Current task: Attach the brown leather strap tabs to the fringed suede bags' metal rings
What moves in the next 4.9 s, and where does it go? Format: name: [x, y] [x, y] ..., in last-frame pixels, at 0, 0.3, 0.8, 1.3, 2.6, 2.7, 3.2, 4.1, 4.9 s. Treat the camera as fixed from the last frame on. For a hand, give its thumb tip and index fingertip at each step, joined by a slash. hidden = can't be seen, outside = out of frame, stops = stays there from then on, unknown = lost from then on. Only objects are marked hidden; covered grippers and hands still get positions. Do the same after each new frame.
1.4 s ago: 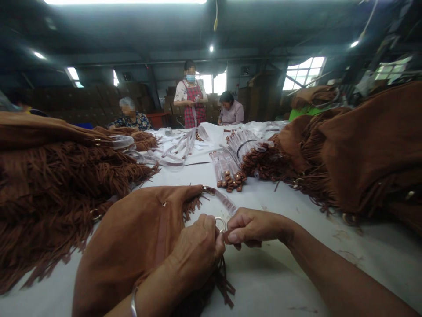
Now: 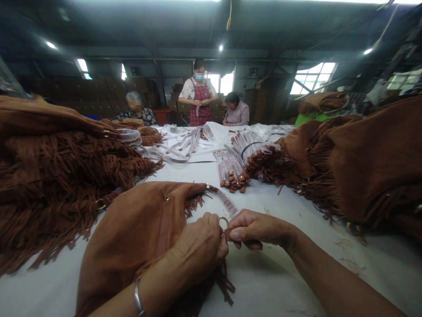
brown fringed suede bag: [145, 240] [145, 238] [145, 240] [148, 236] [150, 244] [149, 239] [148, 237] [138, 237] [130, 242]
wrapped strap with brown leather tabs: [231, 207] [231, 203] [230, 204] [237, 206] [241, 199] [240, 199] [242, 208] [240, 208] [232, 207]
left hand: [221, 233]/[218, 233] [219, 232]/[217, 230] [224, 233]/[219, 234] [222, 229]/[216, 233] [212, 220]/[210, 223] [210, 222]/[209, 225] [216, 235]/[217, 230] [211, 234]/[208, 238] [209, 237]/[204, 240]
right hand: [231, 236]/[238, 246] [227, 220]/[228, 231] [222, 214]/[231, 230] [237, 231]/[242, 241] [230, 217]/[229, 222] [231, 221]/[234, 228] [238, 249]/[243, 254] [223, 236]/[231, 244] [221, 233]/[227, 242]

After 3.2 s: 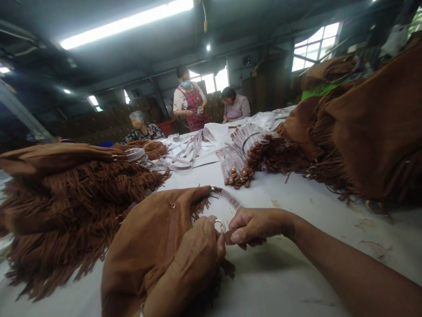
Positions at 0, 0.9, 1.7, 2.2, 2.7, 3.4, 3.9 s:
brown fringed suede bag: [153, 242] [147, 244] [141, 249] [147, 245] [154, 241] [147, 254] [145, 256]
left hand: [217, 233]/[218, 228] [213, 233]/[212, 237] [212, 235]/[208, 239] unknown
right hand: [233, 243]/[242, 247] [223, 233]/[233, 240] [221, 230]/[230, 238] unknown

